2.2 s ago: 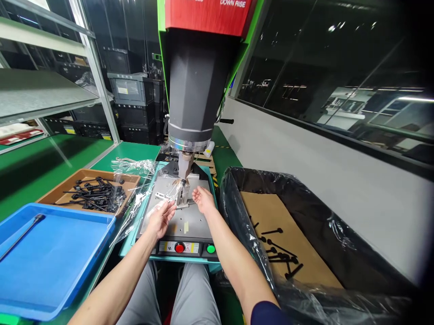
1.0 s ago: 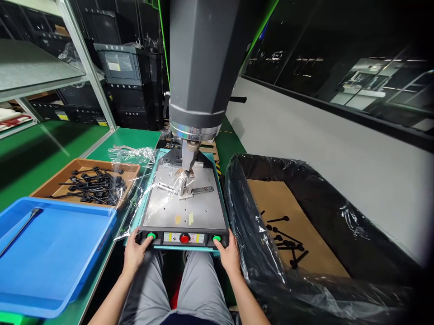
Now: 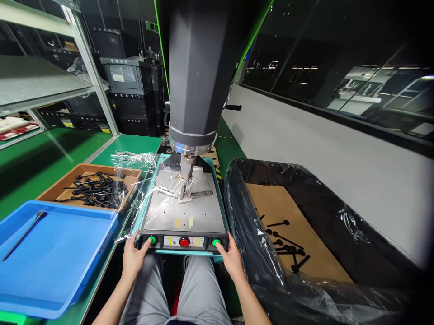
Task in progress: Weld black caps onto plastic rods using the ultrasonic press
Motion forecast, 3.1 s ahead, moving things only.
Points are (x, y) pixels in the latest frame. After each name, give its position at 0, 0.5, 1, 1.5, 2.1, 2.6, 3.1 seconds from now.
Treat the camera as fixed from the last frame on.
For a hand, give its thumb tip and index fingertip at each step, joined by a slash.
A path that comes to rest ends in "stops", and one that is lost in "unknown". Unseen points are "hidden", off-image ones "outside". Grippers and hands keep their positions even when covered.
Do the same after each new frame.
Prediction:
black plastic rod with cap: (184, 186) (184, 186) (188, 184) (188, 181) (180, 222) (154, 232) (125, 228)
left hand: (149, 239)/(141, 231) (175, 217)/(175, 212) (171, 187)/(176, 184) (171, 184)/(174, 183) (180, 236)/(184, 232) (154, 252)/(157, 249) (122, 254)/(125, 255)
right hand: (218, 242)/(226, 230) (211, 223)/(212, 218) (190, 185)/(193, 177) (188, 180)/(189, 175) (173, 227)/(180, 218) (148, 235)/(150, 223) (136, 245)/(140, 227)

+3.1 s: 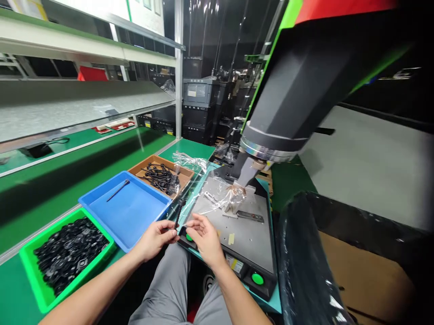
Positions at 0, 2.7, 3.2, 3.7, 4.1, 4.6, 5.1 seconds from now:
black plastic rod with round head: hidden hidden hidden hidden (213, 269) (215, 273) (223, 264)
small round black cap: hidden hidden (205, 285) (221, 270) (213, 261) (216, 265) (225, 259)
left hand: (178, 230)/(177, 233) (202, 284)/(202, 284) (212, 297)/(209, 288) (222, 274)/(224, 270) (210, 263)/(212, 256) (212, 267)/(213, 261) (226, 268)/(225, 255)

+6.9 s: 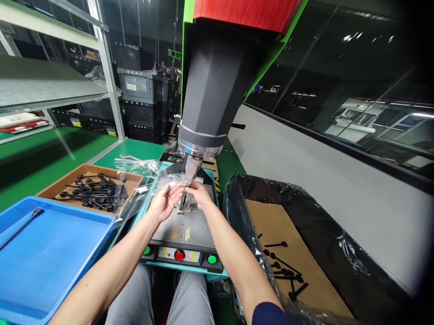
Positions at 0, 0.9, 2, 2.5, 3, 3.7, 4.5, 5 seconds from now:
clear plastic film: (172, 181) (175, 190) stops
left hand: (169, 185)/(175, 183) (172, 199)/(177, 199) (156, 199)/(156, 192) (161, 204)/(165, 203) (161, 210)/(165, 209) (140, 257)/(136, 255) (147, 253)/(141, 253) (172, 232)/(171, 231)
right hand: (186, 188)/(187, 182) (208, 188)/(202, 190) (196, 190)/(197, 193) (196, 190)/(197, 193) (201, 191)/(199, 196) (214, 260)/(226, 252) (215, 262)/(223, 252) (220, 254)/(224, 249)

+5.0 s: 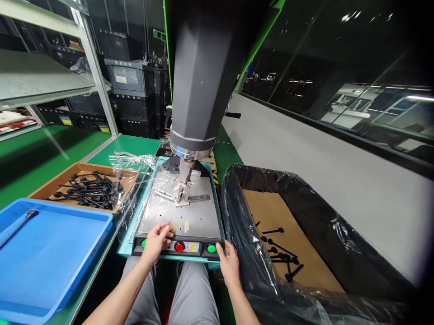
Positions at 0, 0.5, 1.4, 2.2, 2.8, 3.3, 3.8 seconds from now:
black plastic rod with round head: (182, 190) (182, 190) (183, 186) (178, 235) (144, 251) (22, 236) (16, 232)
small round black cap: hidden hidden (184, 179) (183, 220) (145, 236) (31, 223) (32, 220)
left hand: (170, 226)/(169, 224) (167, 197)/(171, 196) (166, 185)/(168, 184) (175, 256)/(176, 253) (145, 272)/(148, 272) (29, 248)/(20, 249) (6, 249)/outside
right hand: (219, 243)/(223, 239) (191, 201)/(189, 194) (185, 183)/(185, 179) (178, 225)/(183, 217) (141, 249)/(145, 230) (148, 254)/(150, 242) (161, 264)/(164, 258)

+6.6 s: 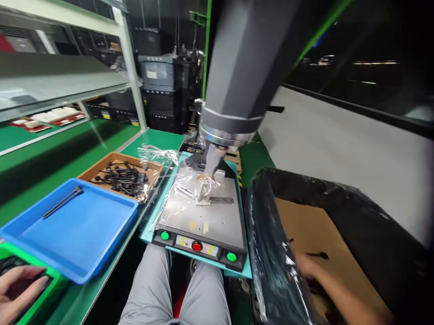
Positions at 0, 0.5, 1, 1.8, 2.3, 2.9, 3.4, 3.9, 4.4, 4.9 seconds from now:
black plastic rod with round head: hidden hidden hidden (191, 268) (193, 273) (207, 270) (214, 217) (210, 190) stops
small round black cap: hidden hidden (145, 259) (188, 256) (191, 262) (202, 239) (213, 201) (210, 179) stops
clear plastic film: (193, 185) (193, 185) (193, 185) (193, 185) (193, 185) (193, 185) (193, 185) (193, 174) (192, 170) (193, 175)

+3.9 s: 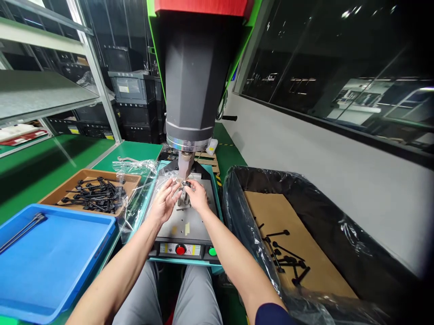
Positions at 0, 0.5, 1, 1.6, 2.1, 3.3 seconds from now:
left hand: (172, 187)/(172, 180) (173, 184)/(173, 177) (180, 189)/(179, 181) (175, 200)/(170, 191) (175, 204)/(169, 194) (176, 213)/(162, 200)
right hand: (187, 187)/(186, 181) (182, 183)/(182, 178) (189, 178)/(188, 176) (200, 179)/(198, 179) (201, 179)/(198, 181) (202, 180)/(199, 184)

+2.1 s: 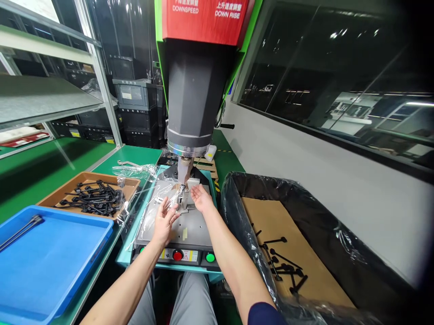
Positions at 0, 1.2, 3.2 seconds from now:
left hand: (174, 208)/(168, 198) (175, 216)/(161, 204) (151, 262)/(149, 262)
right hand: (200, 184)/(196, 185) (200, 185)/(198, 189) (217, 254)/(224, 246)

